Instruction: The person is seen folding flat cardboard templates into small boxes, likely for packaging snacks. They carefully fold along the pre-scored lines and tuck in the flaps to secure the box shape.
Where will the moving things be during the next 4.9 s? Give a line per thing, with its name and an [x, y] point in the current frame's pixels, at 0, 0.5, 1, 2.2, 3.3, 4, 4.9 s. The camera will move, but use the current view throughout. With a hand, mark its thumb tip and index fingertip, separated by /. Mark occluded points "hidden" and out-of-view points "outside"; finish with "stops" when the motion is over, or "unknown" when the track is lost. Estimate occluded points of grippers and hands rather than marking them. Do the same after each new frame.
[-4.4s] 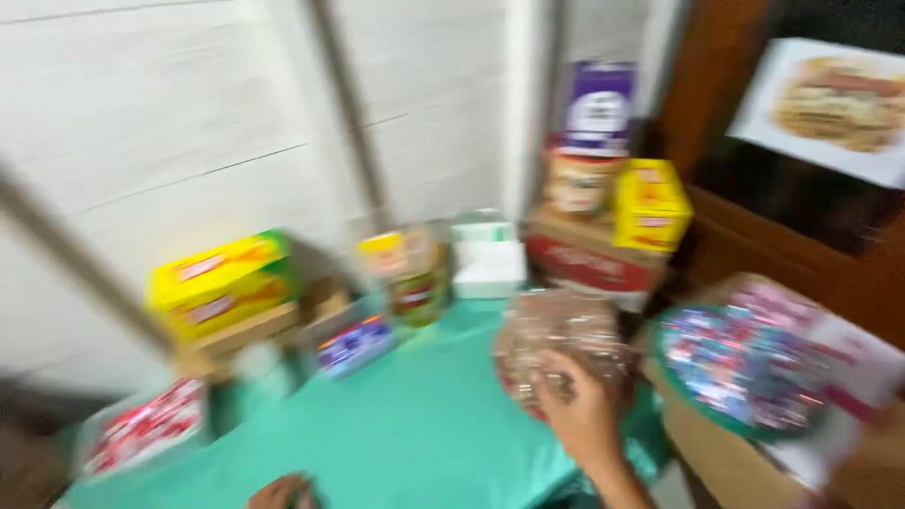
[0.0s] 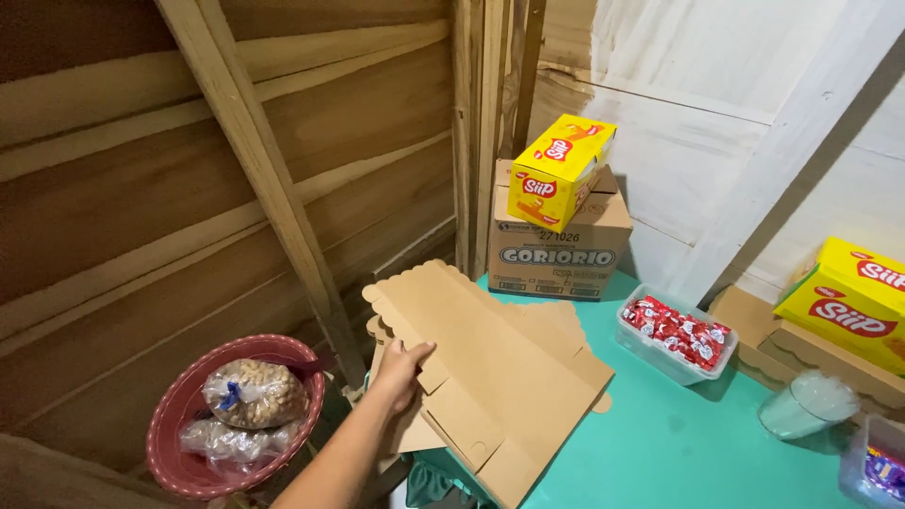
flat brown cardboard box template: [484, 370] [489, 342] [673, 364] outside outside outside outside
left hand: [431, 341]/[418, 334] [450, 334]/[440, 323] [606, 402]/[568, 396] [628, 454]/[648, 450] [641, 464]/[646, 448] [625, 454]/[637, 452] [675, 507]/[709, 505]

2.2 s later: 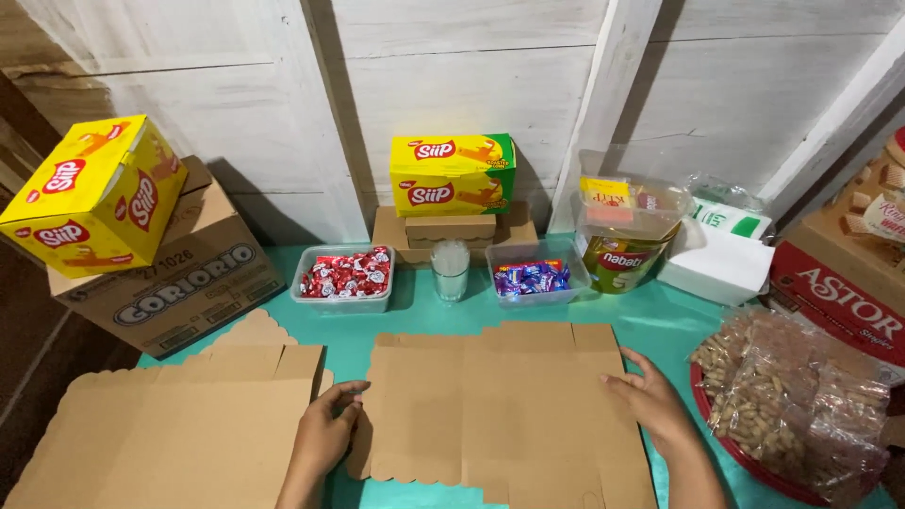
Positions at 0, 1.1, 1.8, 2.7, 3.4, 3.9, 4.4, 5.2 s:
flat brown cardboard box template: [498, 413] [502, 415] [500, 414] [537, 380] [505, 380] [501, 412] [497, 411] [500, 418]
left hand: [351, 404]/[367, 386] [364, 404]/[366, 385] [346, 408]/[360, 395] [390, 420]/[407, 398] [373, 390]/[366, 371] [376, 421]/[361, 391] [375, 411]/[374, 396] [346, 508]/[368, 473]
right hand: [605, 375]/[618, 349] [613, 377]/[614, 361] [638, 388]/[609, 363] [672, 362]/[679, 350] [629, 369]/[634, 356] [609, 399]/[627, 372] [570, 401]/[574, 373] [386, 508]/[379, 473]

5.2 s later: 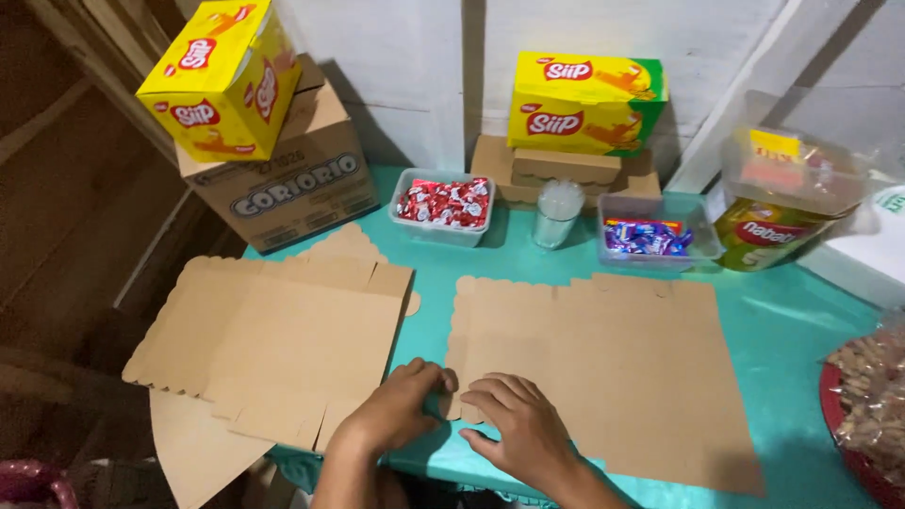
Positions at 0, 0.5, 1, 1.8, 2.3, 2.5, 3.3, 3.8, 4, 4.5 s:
left hand: [425, 422]/[448, 395] [440, 395]/[447, 401] [436, 381]/[445, 379] [434, 367]/[444, 370] [446, 376]/[467, 381] [455, 392]/[480, 391] [476, 426]/[484, 407] [477, 383]/[484, 393] [472, 380]/[477, 392] [461, 377]/[474, 384]
right hand: [465, 432]/[462, 399] [458, 408]/[456, 399] [466, 387]/[459, 374] [450, 385]/[446, 383] [553, 428]/[543, 402] [549, 450]/[538, 404] [546, 428]/[541, 411] [550, 398]/[545, 396] [550, 396]/[545, 386] [546, 394]/[542, 389]

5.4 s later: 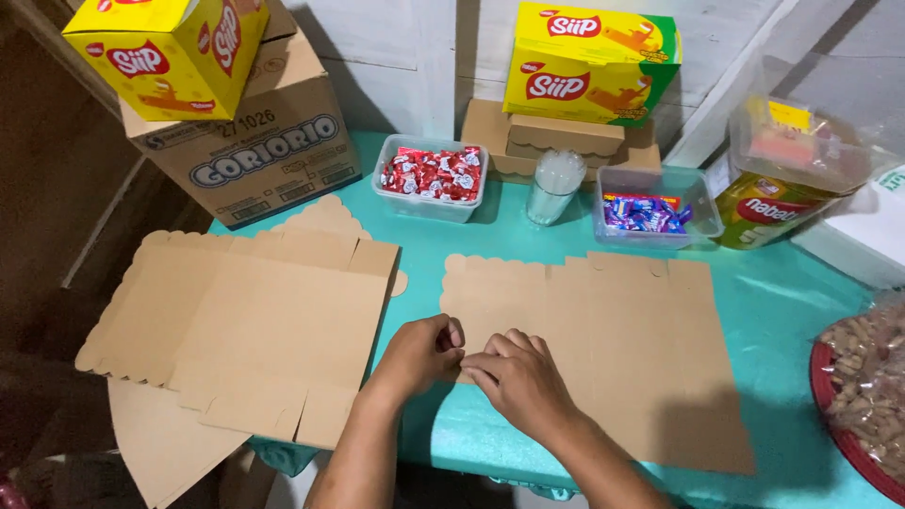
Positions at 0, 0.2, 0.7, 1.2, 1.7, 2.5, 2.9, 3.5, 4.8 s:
flat brown cardboard box template: [587, 348] [586, 346] [586, 339] [589, 341] [594, 340] [585, 338] [586, 336] [559, 333] [572, 332]
left hand: [450, 355]/[455, 352] [454, 355]/[459, 351] [507, 367]/[513, 360] [541, 399]/[541, 395] [569, 382]/[565, 397] [546, 370]/[544, 369] [540, 365]/[543, 368] [512, 354]/[514, 357] [579, 389]/[566, 392]
right hand: [473, 371]/[469, 370] [525, 390]/[516, 379] [588, 454]/[573, 400] [584, 445]/[576, 401] [598, 397]/[598, 400] [598, 376]/[591, 372] [560, 370]/[554, 370] [609, 384]/[599, 364] [679, 400]/[675, 409]

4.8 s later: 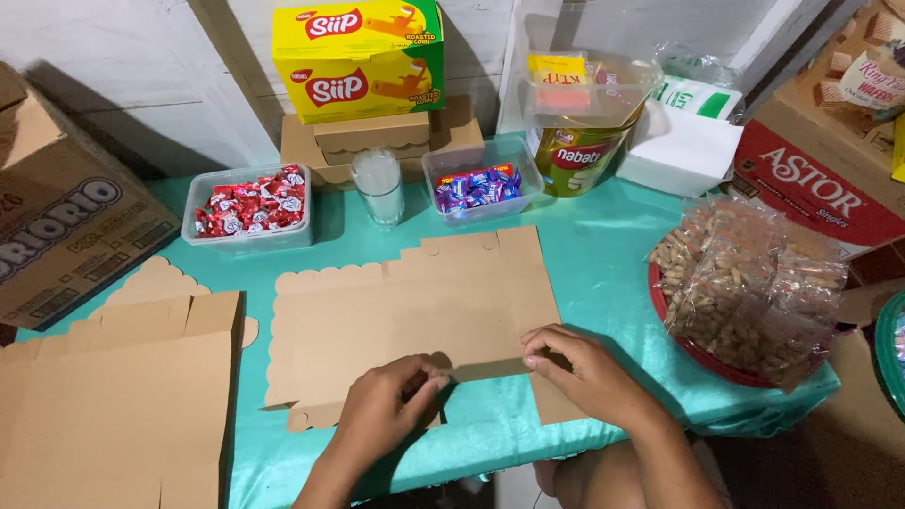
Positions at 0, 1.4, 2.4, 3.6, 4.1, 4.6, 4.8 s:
left hand: [441, 381]/[433, 388] [426, 366]/[430, 343] [448, 374]/[469, 381] [542, 372]/[543, 362] [527, 353]/[529, 333] [517, 352]/[521, 327] [513, 352]/[518, 328]
right hand: [529, 361]/[531, 370] [453, 359]/[454, 359] [530, 428]/[513, 377] [576, 364]/[568, 354] [571, 344]/[565, 337] [535, 340]/[530, 343] [529, 340]/[523, 343]

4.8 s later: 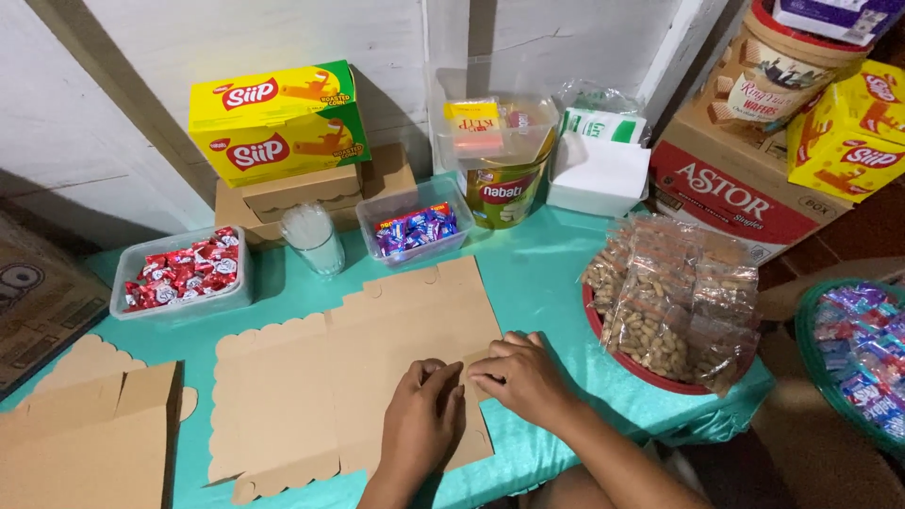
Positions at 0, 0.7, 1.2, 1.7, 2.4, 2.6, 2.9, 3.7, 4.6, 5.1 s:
flat brown cardboard box template: [362, 378] [372, 382] [392, 406] [390, 391] [386, 393] [390, 391] [392, 391] [389, 390] [398, 396] [395, 395]
left hand: [455, 391]/[459, 365] [345, 428]/[338, 386] [279, 402]/[273, 419] [232, 388]/[227, 359] [218, 390]/[232, 390] [222, 404]/[241, 404] [233, 408]/[231, 396] [229, 407]/[234, 381] [256, 383]/[244, 351] [253, 380]/[256, 358]
right hand: [474, 375]/[468, 379] [469, 412]/[481, 401] [454, 421]/[453, 405] [258, 384]/[260, 351] [255, 382]/[252, 380] [260, 393]/[254, 393] [263, 389]/[263, 397] [292, 368]/[289, 366] [342, 343]/[343, 328] [340, 348]/[336, 333]

